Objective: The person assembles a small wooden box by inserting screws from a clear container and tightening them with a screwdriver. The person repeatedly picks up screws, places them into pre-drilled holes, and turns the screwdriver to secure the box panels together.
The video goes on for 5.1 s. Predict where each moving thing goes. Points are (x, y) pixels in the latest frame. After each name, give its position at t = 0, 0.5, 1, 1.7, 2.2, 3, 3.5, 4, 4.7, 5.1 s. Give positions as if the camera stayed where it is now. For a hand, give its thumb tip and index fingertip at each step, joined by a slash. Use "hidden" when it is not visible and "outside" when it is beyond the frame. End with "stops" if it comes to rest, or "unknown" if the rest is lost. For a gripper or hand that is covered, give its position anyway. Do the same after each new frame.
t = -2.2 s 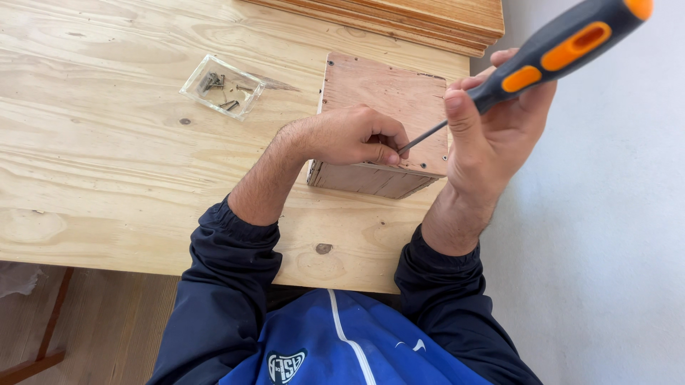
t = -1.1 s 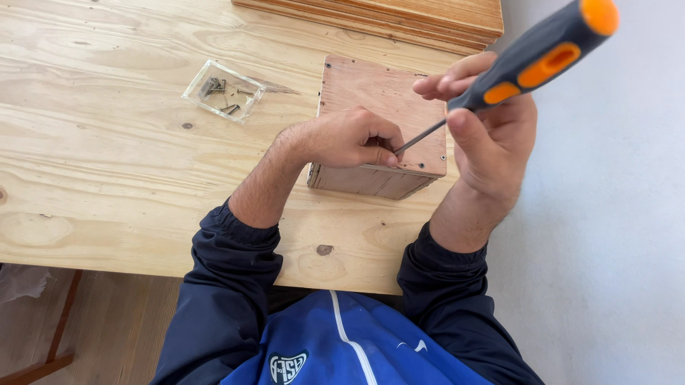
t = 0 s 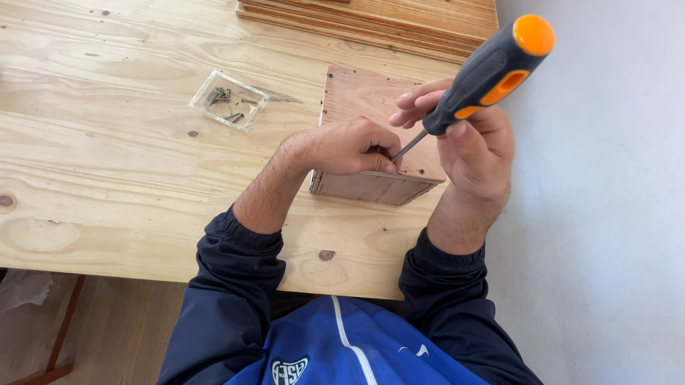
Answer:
black and orange screwdriver: (466, 105) (488, 96) (497, 96) (470, 85) (475, 80) (493, 82) (499, 101) (504, 92) (500, 113) (518, 135)
left hand: (389, 169)/(392, 171) (393, 166)/(395, 169) (393, 170)/(397, 170) (389, 168)/(393, 171) (392, 161)/(394, 168) (396, 168)/(399, 171) (394, 167)/(399, 169) (397, 165)/(402, 162) (251, 78)/(254, 80) (228, 99)/(249, 95)
right hand: (459, 122)/(421, 103) (466, 112)/(449, 97) (444, 114)/(443, 97) (445, 115)/(445, 94) (487, 99)/(475, 36) (542, 74)/(534, 35) (568, 32)/(552, 28) (580, 20)/(567, 24) (589, 43)/(579, 46) (615, 97)/(617, 87)

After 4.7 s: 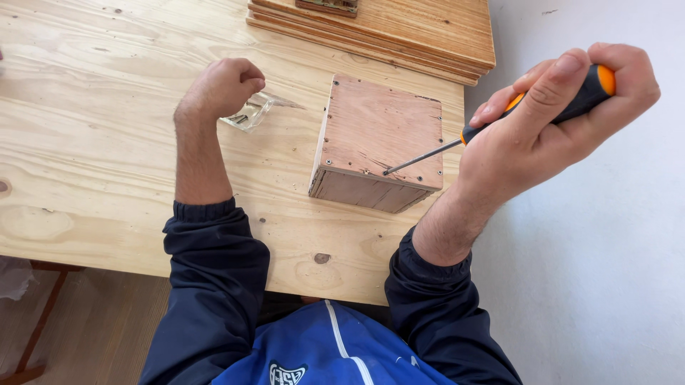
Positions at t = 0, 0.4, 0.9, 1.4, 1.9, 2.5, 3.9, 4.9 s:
black and orange screwdriver: (503, 120) (516, 145) (515, 149) (521, 152) stops
small metal screw: hidden hidden hidden (312, 98) (351, 161) hidden hidden hidden
left hand: (260, 82)/(263, 84) (233, 102)/(254, 100) (242, 108)/(244, 104) (298, 88)/(304, 94) (341, 154)/(337, 158) (356, 163)/(347, 163) (341, 159)/(348, 169) (349, 166)/(341, 166)
right hand: (583, 61)/(574, 64) (604, 113)/(605, 105) (586, 129)/(617, 98) (591, 133)/(600, 106) (589, 136)/(598, 109) (589, 138)/(598, 110) (588, 137)/(597, 112) (582, 137)/(590, 110)

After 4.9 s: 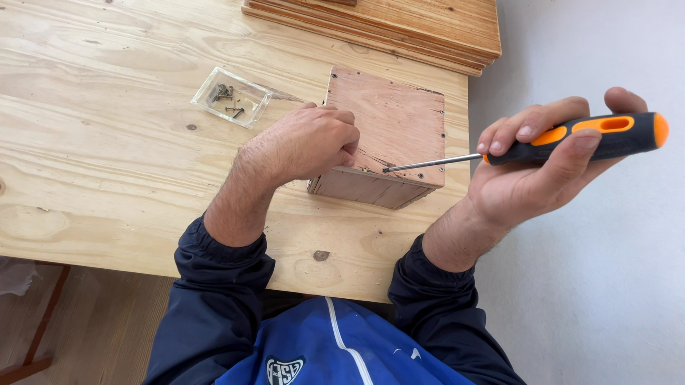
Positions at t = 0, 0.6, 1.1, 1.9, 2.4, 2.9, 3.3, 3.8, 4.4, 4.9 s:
black and orange screwdriver: (529, 151) (526, 144) (529, 136) (566, 177) (552, 138) (520, 113) (514, 114) (509, 113) (507, 110) (502, 113)
small plywood box: (380, 137) (381, 138) (378, 139) (378, 154) stops
left hand: (348, 161)/(340, 160) (350, 99)/(345, 72) (340, 100)/(332, 82) (412, 193)/(416, 197) (405, 190)/(410, 193) (402, 193)/(405, 192) (404, 193)/(403, 194) (402, 197)/(402, 195) stops
right hand: (595, 133)/(603, 104) (560, 110)/(560, 97) (560, 100)/(559, 96) (658, 186)/(666, 133) (613, 138)/(667, 84) (507, 120)/(592, 64) (508, 138)/(517, 66) (493, 129)/(485, 83) (480, 135)/(456, 112) (490, 138)/(457, 117)

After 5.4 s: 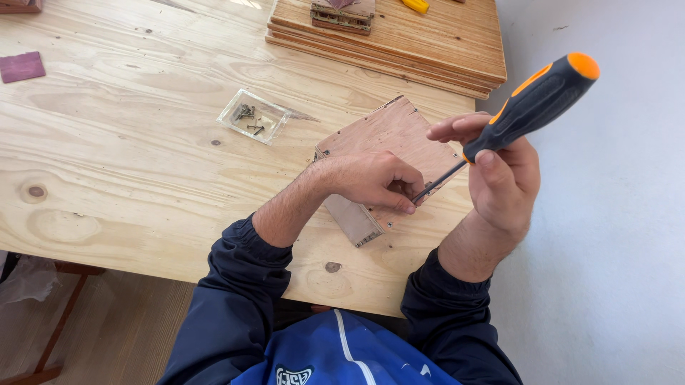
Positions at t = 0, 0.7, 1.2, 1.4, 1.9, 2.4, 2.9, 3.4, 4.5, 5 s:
black and orange screwdriver: (502, 130) (504, 132) (506, 133) (504, 135) (501, 132) (503, 137) (516, 153) (511, 146) (493, 135) (504, 151)
right hand: (485, 153)/(463, 135) (486, 155)/(459, 138) (468, 156)/(465, 140) (482, 162)/(460, 128) (446, 159)/(480, 105) (486, 163)/(477, 115) (511, 169)/(465, 158) (471, 164)/(451, 161) (473, 157)/(434, 170) (485, 178)/(445, 192)

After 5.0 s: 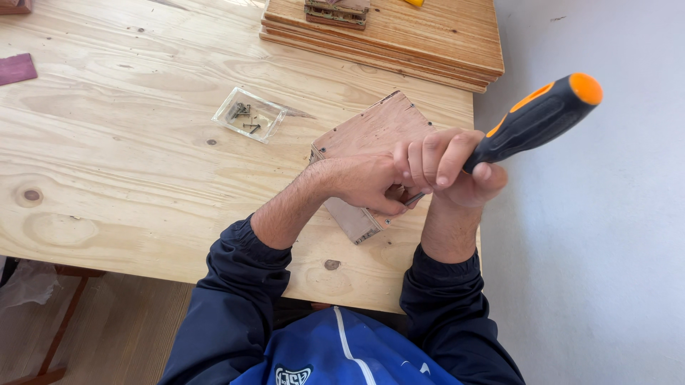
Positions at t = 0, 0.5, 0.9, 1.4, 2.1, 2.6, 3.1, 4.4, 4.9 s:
black and orange screwdriver: (498, 144) (505, 145) (499, 138) (498, 143) (475, 132) (481, 136) (524, 118) (533, 128) (542, 128)
left hand: (404, 212)/(405, 202) (402, 210)/(405, 206) (402, 210)/(403, 204) (402, 210)/(403, 203) (411, 211)/(405, 204) (410, 203)/(401, 199) (275, 90)/(276, 95) (263, 125)/(266, 127) (331, 132)/(345, 118)
right hand: (478, 172)/(439, 187) (462, 160)/(437, 164) (482, 153)/(434, 159) (485, 159)/(434, 170) (446, 129)/(430, 150) (455, 121)/(435, 145) (498, 116)/(473, 130) (504, 120)/(480, 137) (512, 119)/(489, 138)

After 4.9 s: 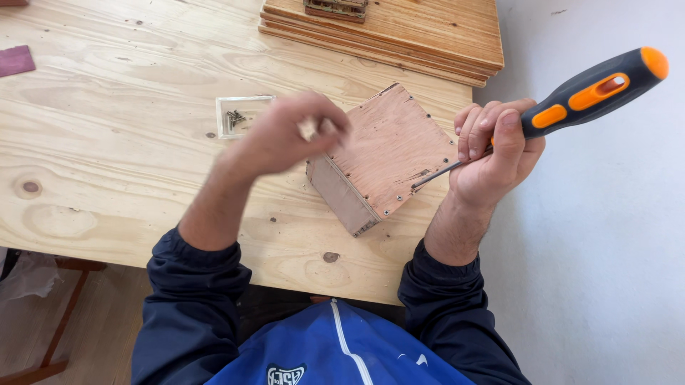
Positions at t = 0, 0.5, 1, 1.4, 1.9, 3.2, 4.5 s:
black and orange screwdriver: (542, 120) (544, 118) (535, 121) (528, 128) (496, 120) (433, 102) (449, 109)
small dark metal screw: (342, 142) (354, 172) (365, 200) (368, 196) (369, 193) (373, 188) (377, 187)
left hand: (331, 125)/(344, 110) (371, 194)/(367, 190) (365, 203)/(361, 200) (367, 200)/(367, 190) (371, 203)/(367, 198) (377, 201)/(366, 196) (381, 201)/(369, 196)
right hand: (512, 111)/(488, 130) (513, 110)/(489, 127) (506, 113)/(481, 131) (513, 119)/(477, 135) (484, 113)/(451, 128) (428, 130)/(409, 111) (448, 129)/(412, 113)

